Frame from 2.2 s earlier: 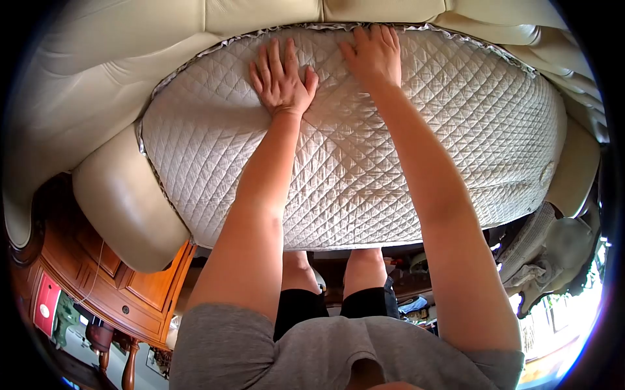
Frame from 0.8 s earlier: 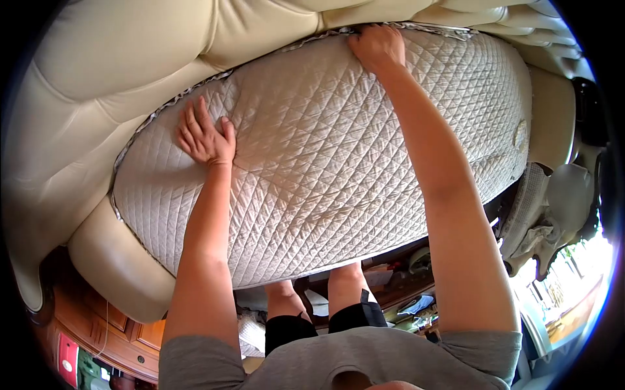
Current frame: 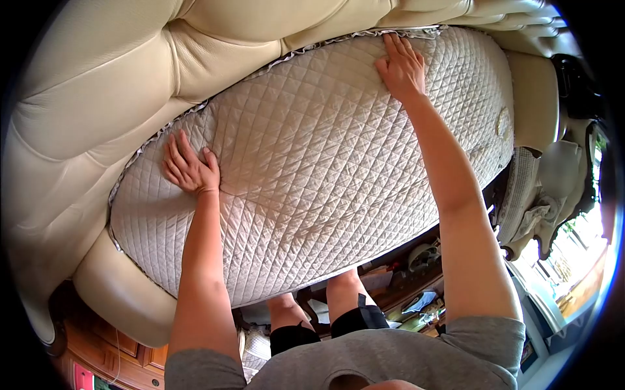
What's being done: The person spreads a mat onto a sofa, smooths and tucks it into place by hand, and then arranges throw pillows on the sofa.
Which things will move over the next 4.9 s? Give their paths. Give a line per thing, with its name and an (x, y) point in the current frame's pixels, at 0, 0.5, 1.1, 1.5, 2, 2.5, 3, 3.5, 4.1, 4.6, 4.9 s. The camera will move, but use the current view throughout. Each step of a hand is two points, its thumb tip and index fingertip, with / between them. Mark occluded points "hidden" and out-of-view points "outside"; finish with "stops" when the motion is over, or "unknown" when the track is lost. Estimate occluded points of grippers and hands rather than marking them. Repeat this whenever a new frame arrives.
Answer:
right hand: (384, 56)/(390, 35) (378, 44)/(380, 47) (350, 53)/(355, 38) (351, 45)/(355, 40) (415, 43)/(423, 30) (404, 23)/(404, 10) (421, 24)/(429, 19) (301, 54)/(333, 50) (254, 228)/(238, 215) (353, 264)/(360, 250) (358, 295)/(359, 285)

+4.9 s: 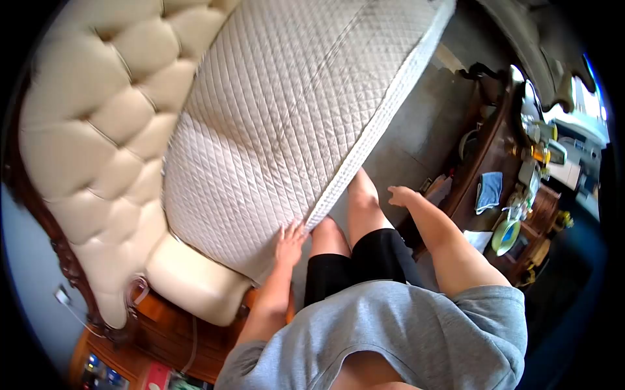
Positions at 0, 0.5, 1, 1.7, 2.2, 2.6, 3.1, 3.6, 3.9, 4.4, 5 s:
left hand: (299, 243)/(307, 232) (255, 231)/(254, 223) (341, 175)/(339, 168) (411, 71)/(405, 71) outside outside outside unknown
right hand: (390, 198)/(390, 189) (444, 257)/(439, 247) (452, 266)/(448, 260) (518, 162)/(514, 154) (537, 127)/(533, 122) (541, 88)/(537, 85) (551, 74)/(548, 72) (544, 49)/(540, 50) (549, 47)/(545, 50) (556, 52)/(556, 57) unknown

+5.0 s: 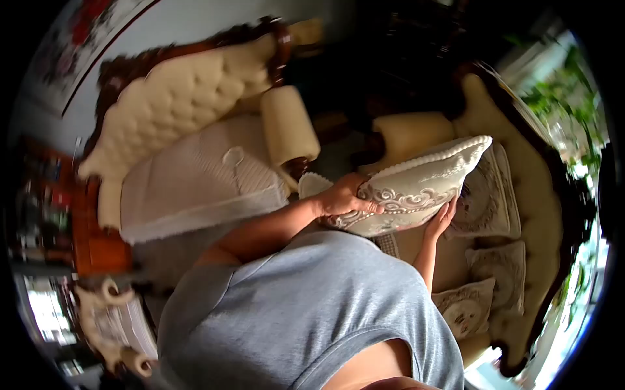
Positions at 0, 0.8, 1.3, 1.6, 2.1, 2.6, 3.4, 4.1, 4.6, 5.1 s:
cream floral embroidered throw pillow: (405, 193) (364, 159) (291, 185) (273, 166) (279, 157) (254, 125) (254, 85) (244, 88) stops
left hand: (382, 209)/(387, 191) (318, 191)/(310, 164) (231, 182)/(233, 184) (210, 161)/(212, 162) (268, 156)/(255, 133) (242, 106)/(242, 105) (246, 96)/(247, 83) (252, 146)/(246, 134) (302, 157)/(304, 144) (375, 177)/(377, 174)
right hand: (441, 206)/(451, 196) (432, 169)/(416, 161) (340, 155)/(335, 155) (316, 125)/(313, 130) (317, 138)/(317, 137) (380, 250)/(382, 247) (338, 280)/(337, 280) (343, 287)/(343, 284) (350, 281)/(352, 279) (373, 281)/(374, 277)

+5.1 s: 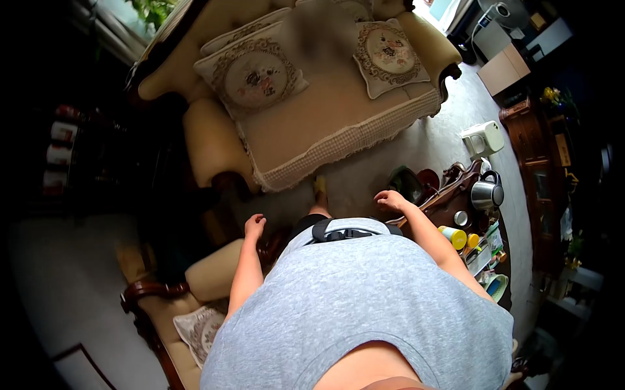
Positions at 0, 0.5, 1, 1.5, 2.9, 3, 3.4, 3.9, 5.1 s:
cream floral embroidered throw pillow: (389, 55) (389, 55) (389, 55) (382, 60) (213, 230) (207, 271) (228, 328) (242, 348) (222, 286)
left hand: (265, 220)/(262, 217) (254, 169)/(254, 167) (267, 175)/(267, 175) (330, 204)/(328, 204) (254, 208)/(211, 212) (249, 264)/(220, 274) (251, 387)/outside outside (220, 319)/(199, 342)
right hand: (379, 202)/(374, 200) (375, 167)/(372, 166) (377, 108)/(373, 110) (353, 36)/(354, 26) (199, 174)/(200, 188) (173, 217)/(180, 236) (167, 292)/(181, 307) (180, 311)/(200, 324) (178, 310)/(181, 310)

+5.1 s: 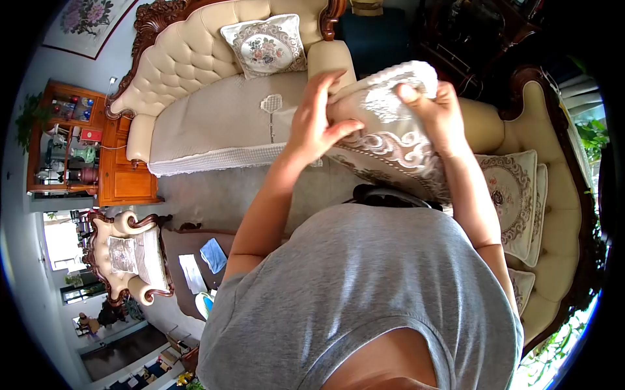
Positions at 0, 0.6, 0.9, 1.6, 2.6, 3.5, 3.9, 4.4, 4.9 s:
cream floral embroidered throw pillow: (386, 132) (416, 132) (393, 133) (311, 179) (364, 141) (320, 179) (349, 163) (317, 148) (212, 175)
left hand: (360, 119)/(340, 80) (277, 70)/(279, 66) (235, 77)/(249, 67) (410, 148)/(386, 131) (202, 116)/(218, 111) (343, 178)/(326, 154) (290, 177)/(283, 167) (222, 190)/(219, 183) (206, 187)/(196, 174)
right hand: (400, 92)/(393, 89) (561, 119)/(543, 96) (535, 131)/(536, 125) (385, 144)/(385, 141) (553, 129)/(546, 113) (382, 155)/(378, 151) (412, 133)/(407, 127) (445, 86)/(439, 76) (221, 153)/(224, 154)

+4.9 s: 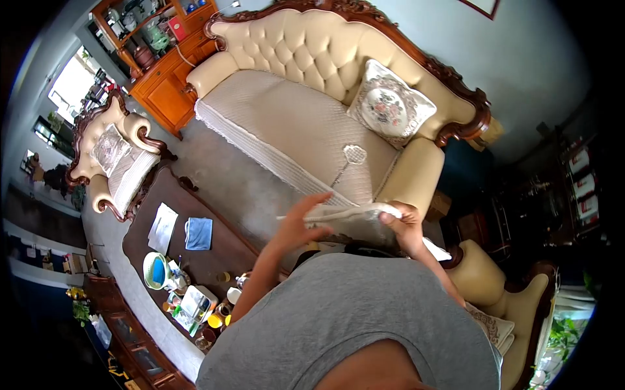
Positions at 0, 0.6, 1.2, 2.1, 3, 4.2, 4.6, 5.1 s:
cream floral embroidered throw pillow: (352, 222) (232, 170) (204, 113) (181, 81) (210, 52) (241, 46) stops
left hand: (329, 224)/(328, 202) (243, 160)/(244, 154) (169, 114)/(170, 114) (158, 79)/(160, 81) (195, 46)/(196, 48) (237, 41)/(241, 32) (241, 39)/(243, 37) (230, 48)/(235, 40)
right hand: (383, 216)/(381, 216) (265, 166)/(262, 143) (248, 102)/(257, 100) (215, 74)/(214, 76) (235, 47)/(238, 46) (181, 131)/(181, 131) (167, 135)/(169, 135) (170, 145)/(173, 146)

